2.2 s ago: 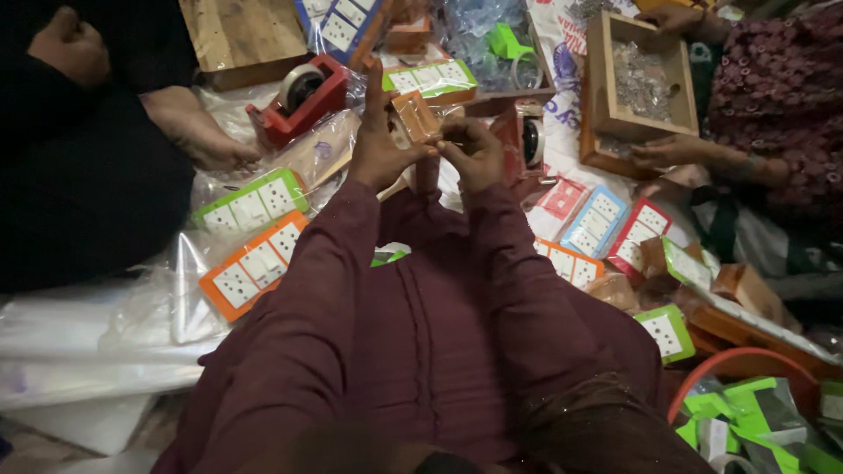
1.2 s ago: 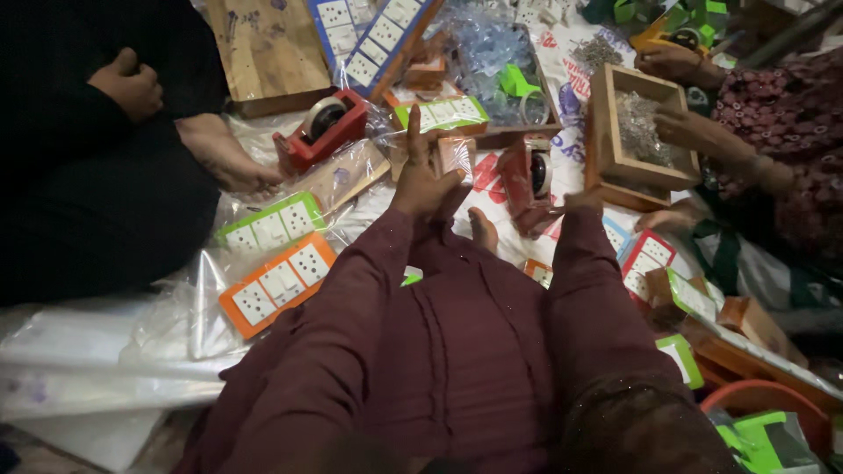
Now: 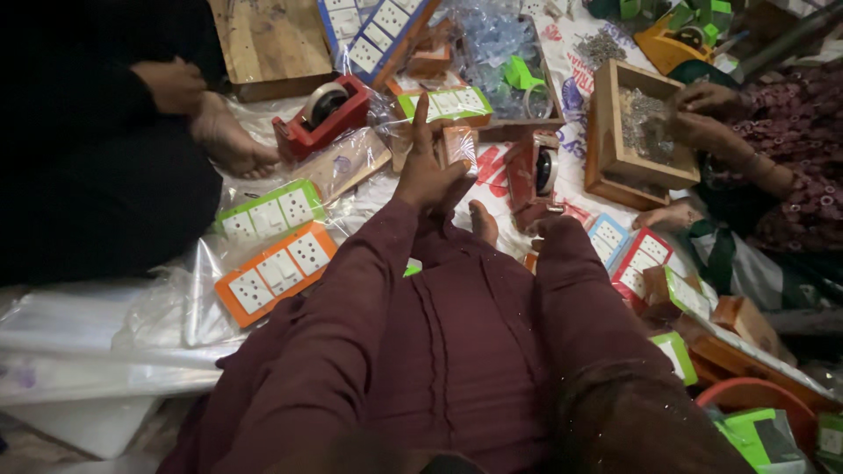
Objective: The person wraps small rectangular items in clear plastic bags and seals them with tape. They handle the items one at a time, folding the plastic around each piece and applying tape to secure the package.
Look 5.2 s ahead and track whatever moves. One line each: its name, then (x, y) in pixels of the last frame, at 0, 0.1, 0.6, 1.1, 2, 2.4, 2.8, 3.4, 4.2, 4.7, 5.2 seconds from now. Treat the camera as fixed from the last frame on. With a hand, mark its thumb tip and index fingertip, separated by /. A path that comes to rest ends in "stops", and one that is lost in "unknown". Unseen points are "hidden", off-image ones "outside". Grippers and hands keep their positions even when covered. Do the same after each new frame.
orange switchboard in clear plastic bag: (456, 158) (455, 158) (451, 151) (459, 158) (457, 160) (463, 164) (463, 162) (460, 184) (456, 169) (451, 172) (430, 184)
left hand: (466, 163)/(419, 91) (465, 163)/(418, 92) (459, 158)/(416, 96) (464, 171)/(426, 104) (474, 195)/(452, 112) (481, 201)/(466, 122) (477, 193)/(467, 125) (499, 217)/(522, 200) (486, 204)/(503, 187) (447, 191)/(426, 136) (456, 184)/(407, 154)
right hand: (522, 203)/(525, 200) (527, 184)/(526, 181) (465, 167)/(464, 155) (474, 150)/(492, 140) (555, 171)/(563, 168) (538, 192)/(544, 197) (535, 213)/(550, 212) (512, 164)/(512, 162) (491, 175)/(496, 192) (460, 201)/(478, 168) (432, 242)/(437, 204)

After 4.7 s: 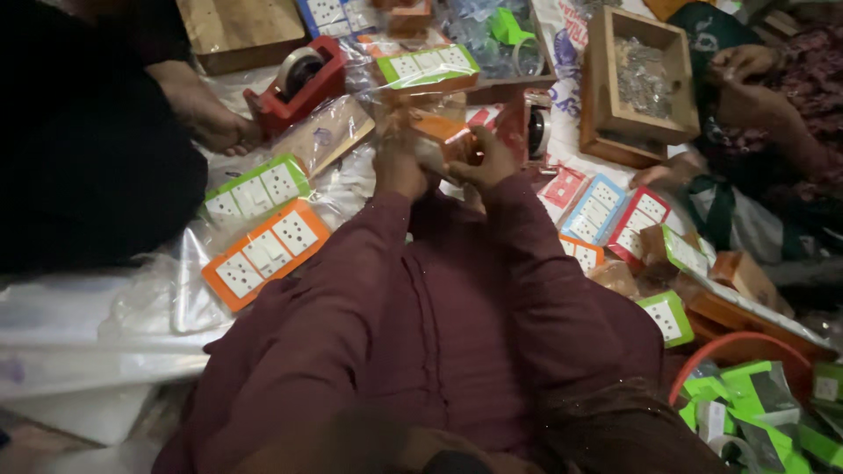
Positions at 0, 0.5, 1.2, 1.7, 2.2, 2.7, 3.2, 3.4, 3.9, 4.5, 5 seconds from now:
orange switchboard in clear plastic bag: (439, 140) (418, 153) (433, 153) (435, 154) (431, 156) (427, 159) (422, 153) (415, 160) (428, 149) (429, 143) (427, 143)
left hand: (436, 160)/(410, 102) (444, 151)/(392, 123) (441, 168)/(433, 125) (447, 164)/(430, 118) (455, 161)/(432, 103) (440, 164)/(427, 106) (432, 166)/(401, 93) (420, 206)/(393, 133) (435, 170)/(408, 142) (436, 165)/(404, 115) (425, 171)/(392, 101)
right hand: (450, 169)/(467, 133) (423, 213)/(426, 174) (527, 156)/(526, 156) (562, 157)/(556, 157) (498, 153)/(497, 153) (447, 143)/(455, 162) (444, 163)/(468, 174) (530, 132)/(540, 136) (538, 170)/(553, 160) (485, 140)/(483, 146) (427, 152)/(431, 167)

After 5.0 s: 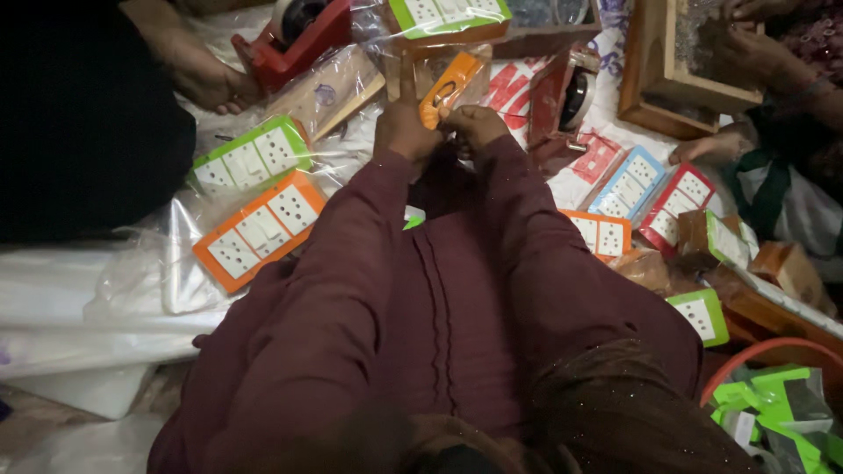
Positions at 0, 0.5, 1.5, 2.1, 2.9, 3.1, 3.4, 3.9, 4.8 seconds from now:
orange switchboard in clear plastic bag: (444, 100) (441, 101) hidden (447, 156) (606, 165) (625, 157) (635, 152) (644, 164) (638, 160)
left hand: (440, 133)/(405, 49) (457, 117)/(410, 35) (433, 105)/(414, 71) (516, 121)/(496, 68) (402, 115)/(368, 63) (425, 132)/(393, 69) (439, 182)/(421, 113) (439, 196)/(430, 130) (597, 206)/(656, 148)
right hand: (443, 110)/(447, 128) (458, 114)/(469, 130) unknown

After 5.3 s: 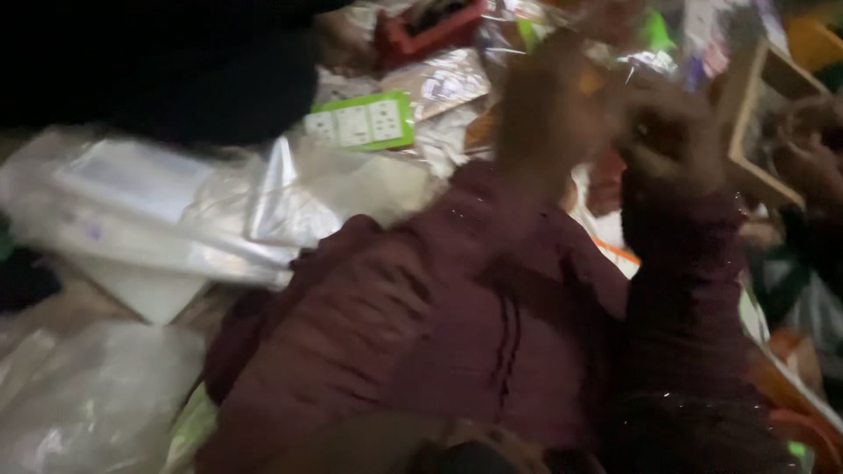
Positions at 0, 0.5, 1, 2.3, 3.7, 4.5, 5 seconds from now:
orange switchboard in clear plastic bag: (580, 118) (613, 194) (521, 129) (527, 125) (510, 139) (535, 115) (514, 120)
left hand: (630, 85)/(613, 53) (565, 126)/(576, 134) (474, 73)/(481, 75) (491, 88)/(492, 95) (492, 129)/(483, 70) (485, 71)/(483, 36) (473, 84)/(475, 59)
right hand: (609, 117)/(604, 116) (703, 80)/(693, 51) (504, 142)/(542, 88) (525, 145)/(545, 94) (516, 152)/(521, 129) (594, 134)/(593, 133) (537, 124)/(538, 115)

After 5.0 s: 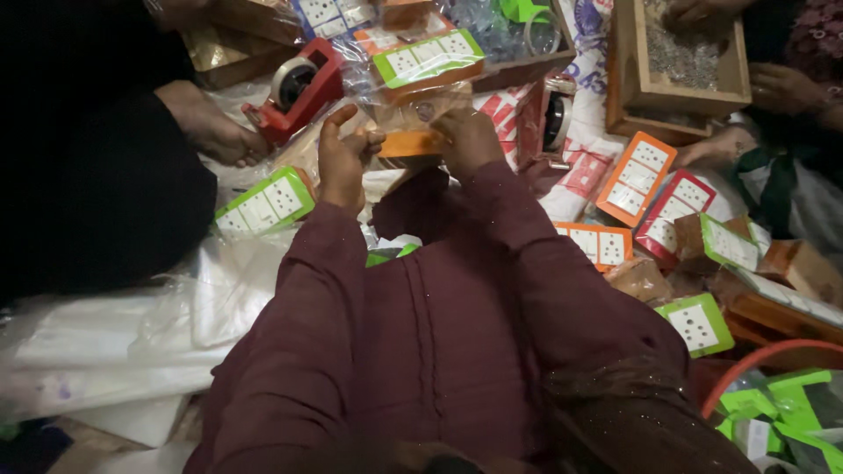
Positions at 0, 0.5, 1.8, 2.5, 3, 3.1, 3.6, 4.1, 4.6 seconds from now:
orange switchboard in clear plastic bag: (406, 147) (414, 159) (420, 148) (430, 151) (412, 149) (413, 150) (431, 141) (426, 144) (425, 138)
left hand: (362, 128)/(357, 105) (282, 106)/(272, 96) (417, 147)/(438, 105) (427, 133)/(445, 103) (333, 156)/(377, 110) (340, 160)/(366, 102) (436, 138)/(425, 100) (435, 143)/(449, 86) (458, 136)/(438, 75)
right hand: (439, 137)/(436, 129) (440, 141)/(433, 133) (431, 150)/(425, 129) (449, 135)/(446, 135) (446, 145)/(440, 137) (441, 152)/(435, 141) (443, 163)/(435, 143) (454, 154)/(450, 144) (571, 156)/(580, 156)

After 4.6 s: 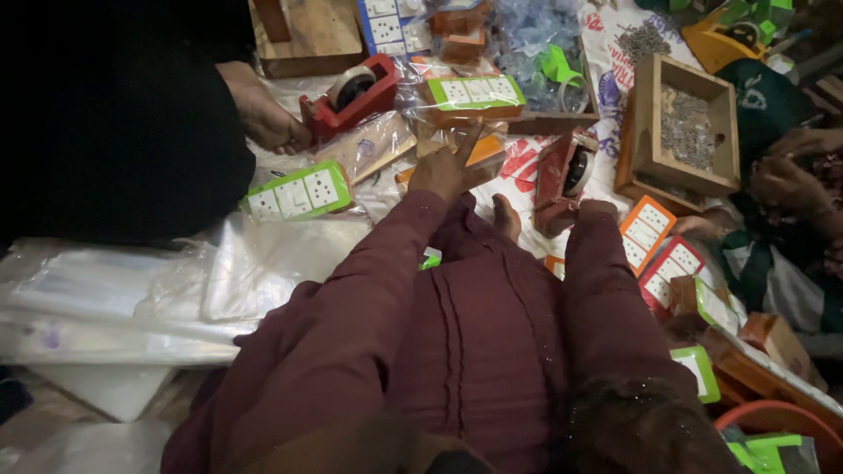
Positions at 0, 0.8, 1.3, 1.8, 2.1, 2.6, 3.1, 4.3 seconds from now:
left hand: (488, 169)/(482, 111) (490, 175)/(475, 113) (463, 175)/(473, 118) (456, 174)/(457, 119) (476, 175)/(483, 130) (459, 178)/(477, 142) (425, 182)/(447, 136) (458, 179)/(455, 160)
right hand: (579, 209)/(586, 211) (555, 219)/(567, 225) (478, 157)/(484, 176) (480, 182)/(498, 183) (489, 194)/(491, 155) (472, 199)/(478, 154) (554, 158)/(592, 130) (532, 207)/(535, 191)

